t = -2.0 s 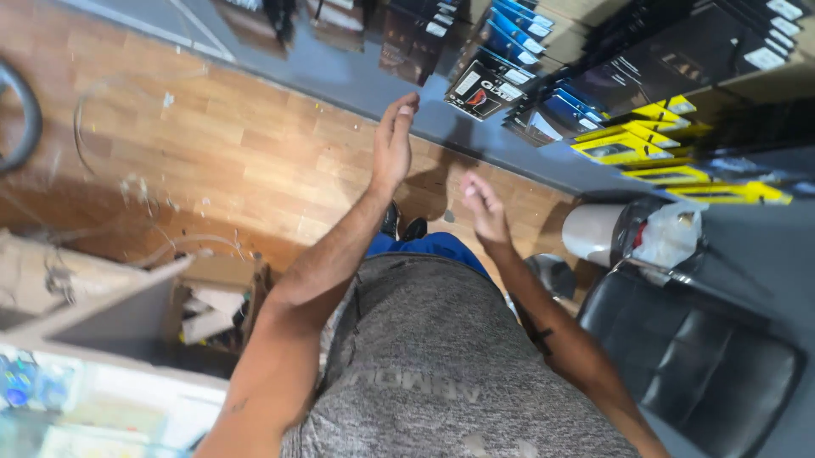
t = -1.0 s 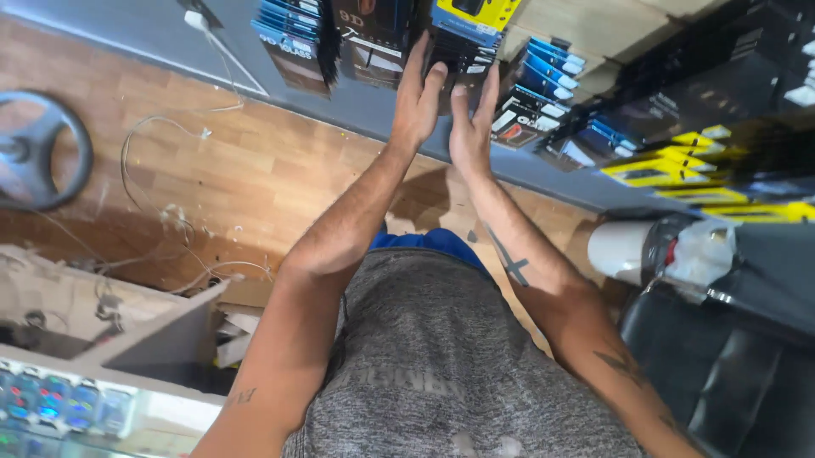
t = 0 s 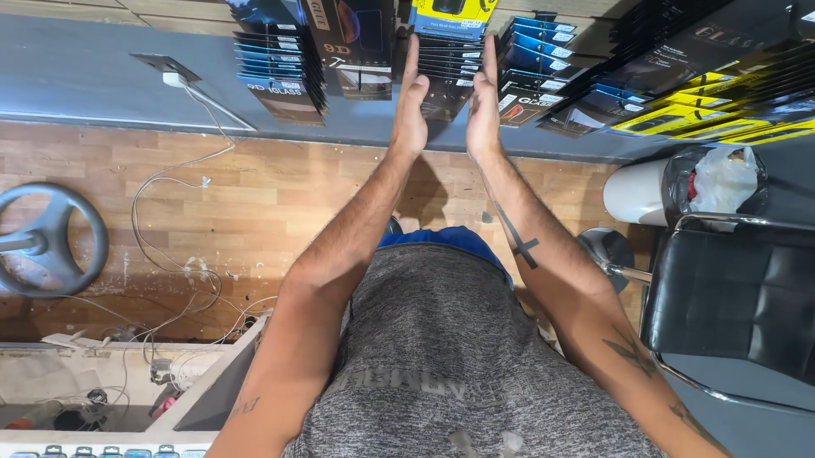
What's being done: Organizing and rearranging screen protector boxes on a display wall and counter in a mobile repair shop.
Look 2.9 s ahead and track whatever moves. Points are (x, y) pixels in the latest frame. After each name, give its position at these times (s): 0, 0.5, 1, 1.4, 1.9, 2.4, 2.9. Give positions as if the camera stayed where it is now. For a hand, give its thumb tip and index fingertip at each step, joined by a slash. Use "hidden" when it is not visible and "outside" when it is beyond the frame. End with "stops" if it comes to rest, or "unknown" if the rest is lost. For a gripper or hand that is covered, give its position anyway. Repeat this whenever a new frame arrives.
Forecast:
stack of black 9D glass packs: (354, 28) (354, 28) (354, 28) (356, 46) (357, 44) (351, 52) (351, 55)
left hand: (424, 79)/(415, 37) (422, 92)/(409, 48) (328, 115)/(313, 82) (319, 89)/(315, 34) (308, 84)/(319, 31) (316, 107)/(315, 47) (317, 113)/(316, 53)
right hand: (480, 77)/(490, 40) (478, 87)/(494, 50) (398, 152)/(409, 110) (377, 93)/(415, 38) (372, 86)/(401, 31) (371, 104)/(400, 44) (368, 116)/(402, 57)

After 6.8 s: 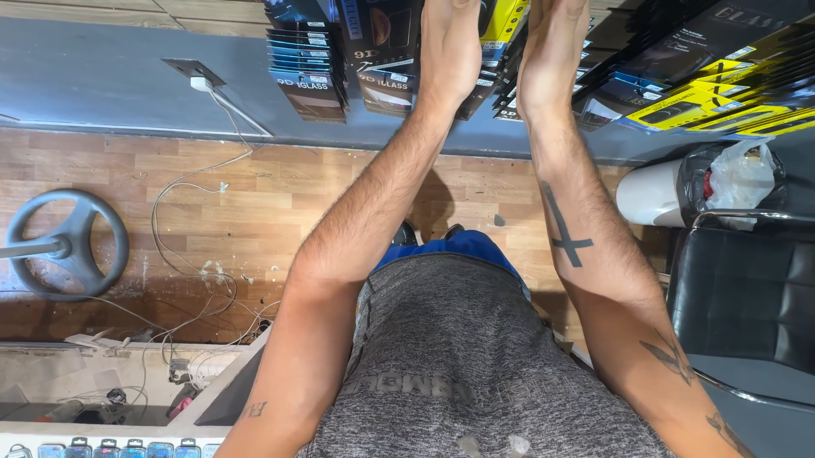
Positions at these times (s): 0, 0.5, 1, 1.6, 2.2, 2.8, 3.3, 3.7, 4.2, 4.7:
stack of glossy dark navy packs: hidden hidden hidden hidden hidden (299, 5) outside outside outside outside
left hand: outside (458, 7)/outside (453, 18)/outside (458, 41)/outside (412, 113)/(423, 19) (242, 72)/(265, 11) outside outside outside outside

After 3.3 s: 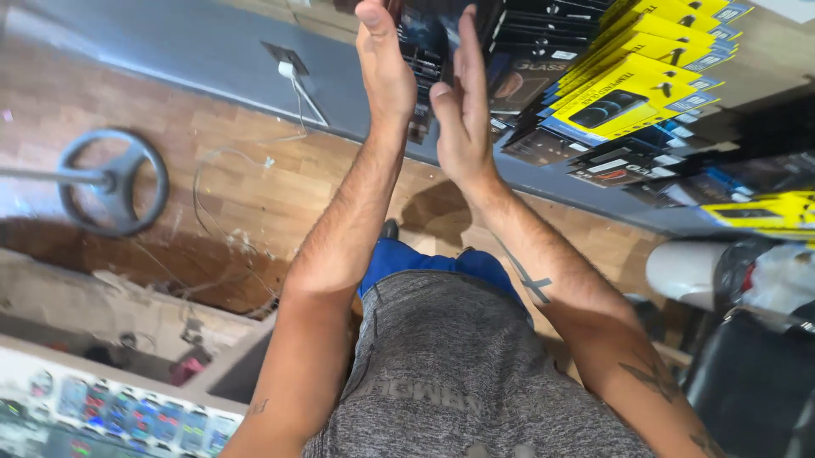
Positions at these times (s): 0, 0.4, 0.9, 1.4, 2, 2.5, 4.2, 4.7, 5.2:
stack of glossy dark navy packs: (433, 32) (425, 9) (415, 0) (426, 4) (419, 12) (415, 23) (422, 38) stops
left hand: (362, 14)/outside outside outside outside outside outside unknown
right hand: (441, 81)/(469, 21) (472, 24)/outside outside outside (481, 6)/outside (470, 27)/outside outside outside outside

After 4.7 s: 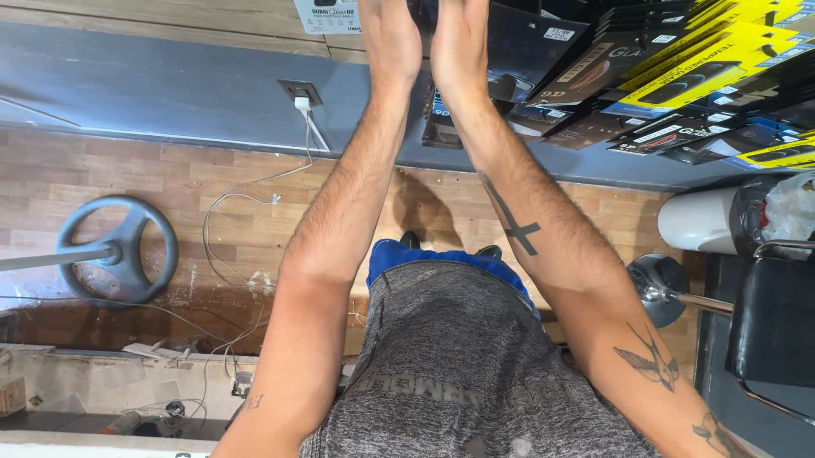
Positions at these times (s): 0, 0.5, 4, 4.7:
stack of dark maroon packs: (425, 18) (420, 27) (446, 38) (446, 38)
right hand: outside outside (362, 82)/(372, 18) (512, 232)/(510, 228)

